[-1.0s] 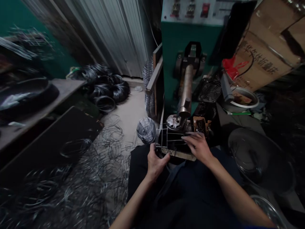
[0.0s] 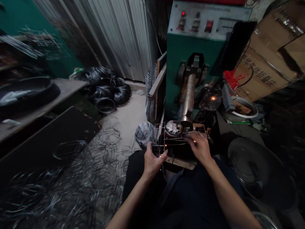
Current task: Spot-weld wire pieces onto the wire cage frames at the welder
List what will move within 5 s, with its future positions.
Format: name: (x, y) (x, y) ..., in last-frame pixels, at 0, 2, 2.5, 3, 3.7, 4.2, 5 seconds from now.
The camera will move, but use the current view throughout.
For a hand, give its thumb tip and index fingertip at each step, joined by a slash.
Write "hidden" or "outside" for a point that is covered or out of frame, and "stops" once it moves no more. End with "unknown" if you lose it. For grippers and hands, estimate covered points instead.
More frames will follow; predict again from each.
wire cage frame: (171, 139) hidden (172, 179) (175, 161) (175, 150) (170, 141) (169, 138)

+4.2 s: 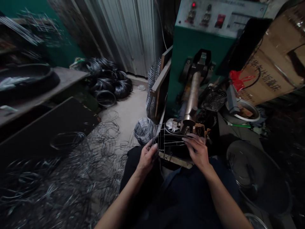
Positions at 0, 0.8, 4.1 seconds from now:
left hand: (158, 144)/(158, 137) (156, 138)/(157, 133) (73, 143)/(70, 140)
right hand: (186, 143)/(182, 140) (184, 138)/(182, 136) (194, 163)/(196, 164)

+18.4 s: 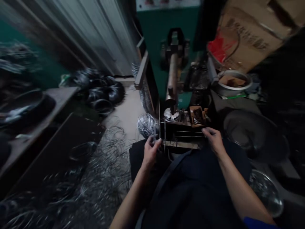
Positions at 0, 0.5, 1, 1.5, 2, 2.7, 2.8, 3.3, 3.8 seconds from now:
wire cage frame: (177, 134) (172, 126) (174, 122) (174, 119) (175, 117) (176, 115) stops
left hand: (161, 139)/(158, 135) (159, 133)/(157, 127) (164, 129)/(159, 123) (164, 125)/(160, 120) (165, 122)/(162, 118) (166, 120)/(163, 116) stops
right hand: (202, 129)/(208, 137) (192, 123)/(198, 130) (189, 120)/(197, 126) (191, 117)/(198, 122) (192, 114)/(198, 119) (193, 112)/(198, 118) stops

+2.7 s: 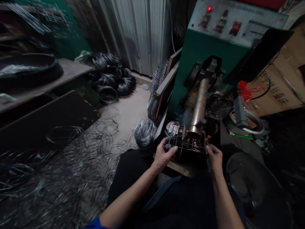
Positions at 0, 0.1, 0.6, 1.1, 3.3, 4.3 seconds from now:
wire cage frame: (187, 142) (187, 142) (186, 141) (186, 140) (192, 152) (183, 150)
left hand: (177, 146)/(173, 138) (178, 146)/(173, 138) (177, 145)/(173, 138) (178, 145)/(174, 137) (175, 166)/(167, 152) (172, 161)/(167, 149)
right hand: (206, 146)/(209, 154) (206, 146)/(210, 154) (206, 145)/(210, 153) (207, 145)/(210, 153) (237, 153)/(235, 161) (207, 151)/(210, 160)

